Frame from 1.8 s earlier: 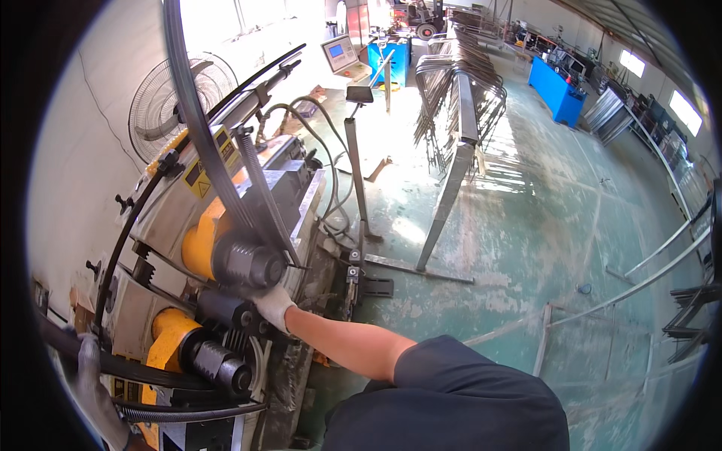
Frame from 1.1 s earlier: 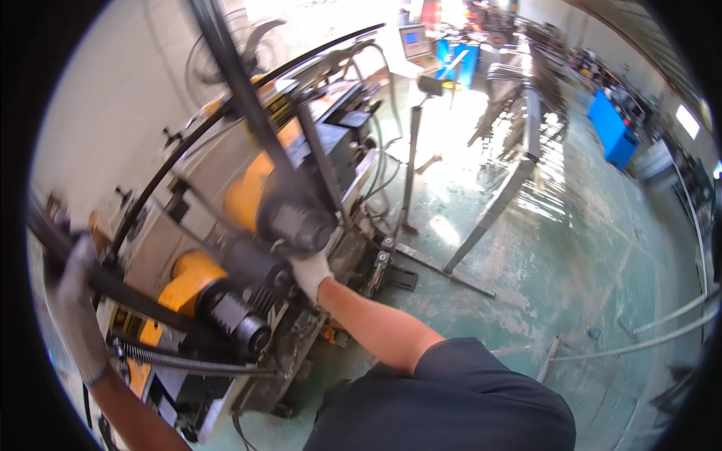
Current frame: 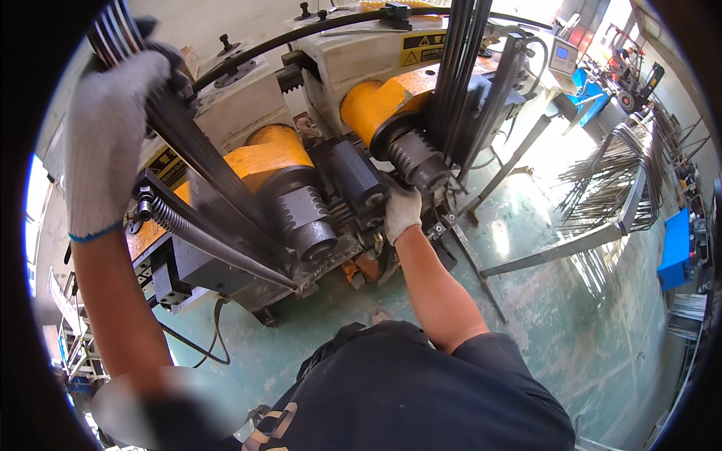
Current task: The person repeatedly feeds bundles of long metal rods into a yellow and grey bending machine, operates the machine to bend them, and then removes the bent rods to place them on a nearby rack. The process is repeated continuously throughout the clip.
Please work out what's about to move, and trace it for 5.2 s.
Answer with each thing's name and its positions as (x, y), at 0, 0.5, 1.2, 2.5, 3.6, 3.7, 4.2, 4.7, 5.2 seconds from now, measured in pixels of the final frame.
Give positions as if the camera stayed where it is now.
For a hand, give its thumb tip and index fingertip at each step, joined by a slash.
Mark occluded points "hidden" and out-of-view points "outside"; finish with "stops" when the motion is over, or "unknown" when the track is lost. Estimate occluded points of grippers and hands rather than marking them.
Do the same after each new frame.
bundle of dark metal rods: (367, 206) (369, 210) (365, 210) outside hidden hidden hidden hidden hidden
left hand: (161, 66)/(158, 55) (168, 105)/(168, 73) (159, 114)/(159, 89) unknown
right hand: (384, 177)/(382, 174) (382, 188)/(382, 176) (385, 195)/(376, 180) outside outside outside (255, 445)/(245, 430) outside/(247, 443) outside/(295, 439)

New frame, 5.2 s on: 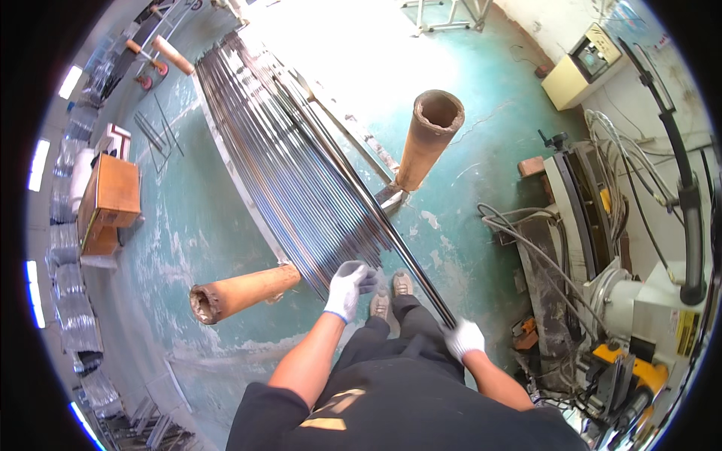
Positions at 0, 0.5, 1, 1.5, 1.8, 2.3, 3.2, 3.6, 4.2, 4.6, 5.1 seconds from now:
bundle of dark metal rods: (344, 169) (400, 298) (556, 398) (596, 413) (611, 415) (610, 406) (607, 409) (610, 410) (615, 382) (622, 375) (601, 404)
left hand: (363, 265)/(364, 265) (393, 258)/(396, 261) (586, 298)/(595, 290) (632, 247)/(635, 240) (632, 257)/(632, 262) (635, 297)/(636, 300) (632, 259)/(633, 265) (634, 299)/(633, 300) (613, 193)/(616, 194) (602, 141)/(603, 138) (591, 121)/(590, 126)
right hand: (442, 324)/(456, 328) (477, 433)/(486, 433) (550, 443)/(551, 443) (586, 441)/(585, 436) (604, 431)/(607, 429) (607, 415)/(608, 408) (607, 421)/(607, 412) (603, 427)/(602, 416) (557, 418)/(550, 412) (546, 405)/(538, 403) (553, 388)/(544, 388)

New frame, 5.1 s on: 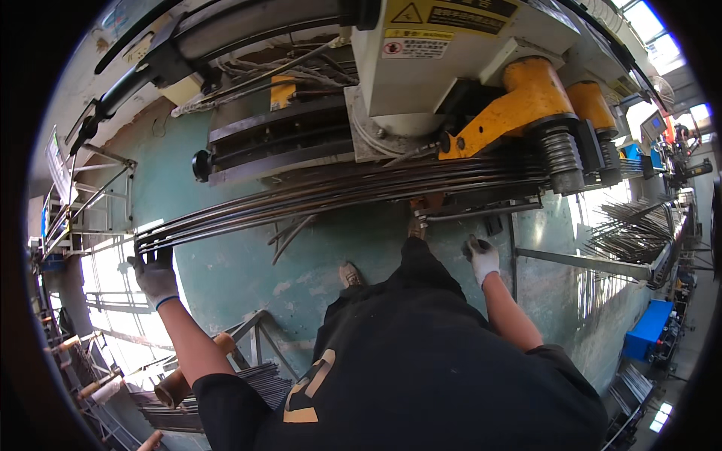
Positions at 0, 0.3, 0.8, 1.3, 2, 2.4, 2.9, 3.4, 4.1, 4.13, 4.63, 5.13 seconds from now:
bundle of dark metal rods: (530, 171) (542, 177) (542, 177) (542, 177) (568, 168) (595, 176) (576, 169) (570, 168) (566, 166) (566, 166) (565, 166) (563, 173)
left hand: (131, 257)/(141, 236) (219, 260)/(231, 250) (338, 245)/(337, 232) (310, 227)/(326, 217) (242, 198)/(264, 163) outside unknown
right hand: (470, 239)/(468, 245) (480, 233)/(479, 235) (498, 221)/(497, 224) (545, 205)/(537, 203) (577, 160)/(568, 152) (582, 153)/(575, 146) (574, 149)/(570, 143) (575, 149)/(573, 142) (569, 147)/(566, 142) (569, 147)/(566, 142) (571, 145)/(565, 141) (562, 151)/(560, 145)

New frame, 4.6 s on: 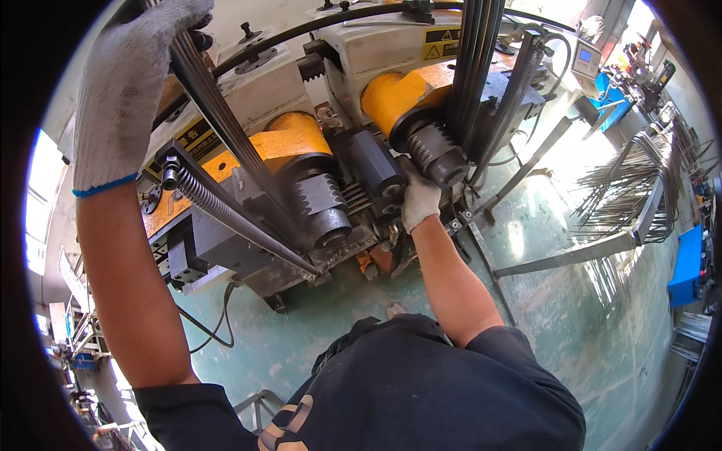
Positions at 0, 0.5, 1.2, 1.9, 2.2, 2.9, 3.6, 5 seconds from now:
bundle of dark metal rods: (381, 195) (384, 204) (386, 203) (406, 224) (410, 302) hidden hidden hidden
left hand: (179, 47)/(192, 18) (194, 82)/(198, 57) (243, 75)/(199, 59) (195, 171)/(186, 152) outside unknown
right hand: (403, 161)/(404, 159) (403, 173)/(401, 167) (408, 184)/(403, 169) (417, 185)/(411, 178) (402, 250)/(399, 228) outside unknown

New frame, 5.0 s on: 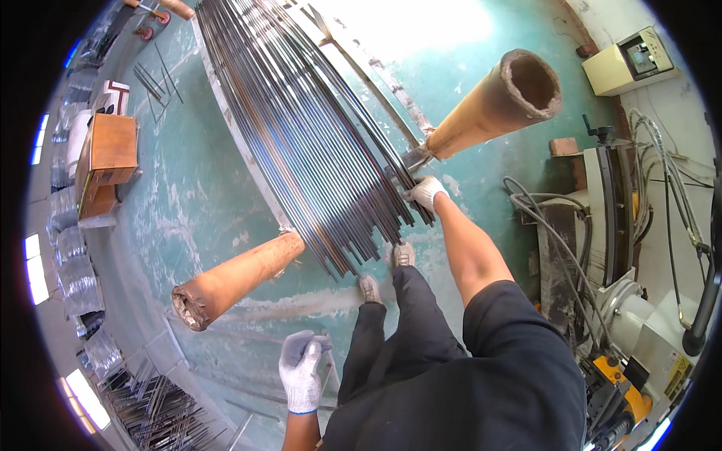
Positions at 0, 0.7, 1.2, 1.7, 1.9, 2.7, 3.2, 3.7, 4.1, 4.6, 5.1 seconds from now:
bundle of dark metal rods: (344, 96) (362, 130) (400, 226) (488, 296) (532, 333) (574, 378) (576, 382) (569, 383) (563, 367) (588, 379) (604, 383)
left hand: (314, 344)/(311, 335) (371, 260)/(374, 259) (433, 292)/(434, 298) (610, 392)/(614, 384) (642, 391)/(646, 382) (649, 319)/(646, 326) (663, 276)/(661, 283) (649, 341)/(645, 344) (647, 323)/(647, 320) (662, 293)/(661, 293) (662, 157)/(662, 149)
right hand: (401, 194)/(405, 190) (447, 369)/(461, 370) (465, 431)/(474, 433) (529, 438)/(535, 433) (551, 435)/(556, 433) (590, 437)/(594, 432) (590, 428)/(591, 422) (589, 436)/(592, 430) (573, 434)/(575, 429) (550, 417)/(546, 412) (531, 397)/(527, 395)

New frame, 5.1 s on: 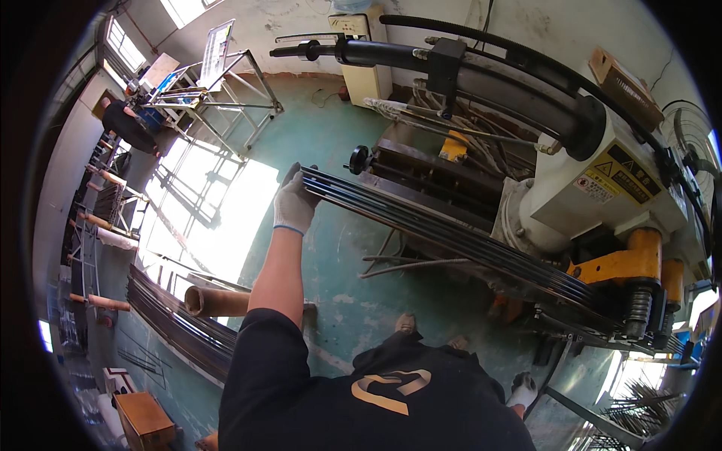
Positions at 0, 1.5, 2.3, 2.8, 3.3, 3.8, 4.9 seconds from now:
bundle of dark metal rods: (570, 293) (576, 337) (621, 312) (631, 315) (644, 326) (640, 323) (634, 322)
left hand: (296, 175)/(301, 164) (464, 285)/(464, 280) (477, 257)/(498, 250) (487, 210)/(498, 200) (678, 165)/(660, 131) unknown
right hand: (530, 372)/(524, 374) (551, 353)/(547, 355) (639, 334)/(635, 326) (642, 319)/(637, 312) (648, 313)/(647, 306) (647, 312)/(646, 305) (637, 310)/(644, 299)

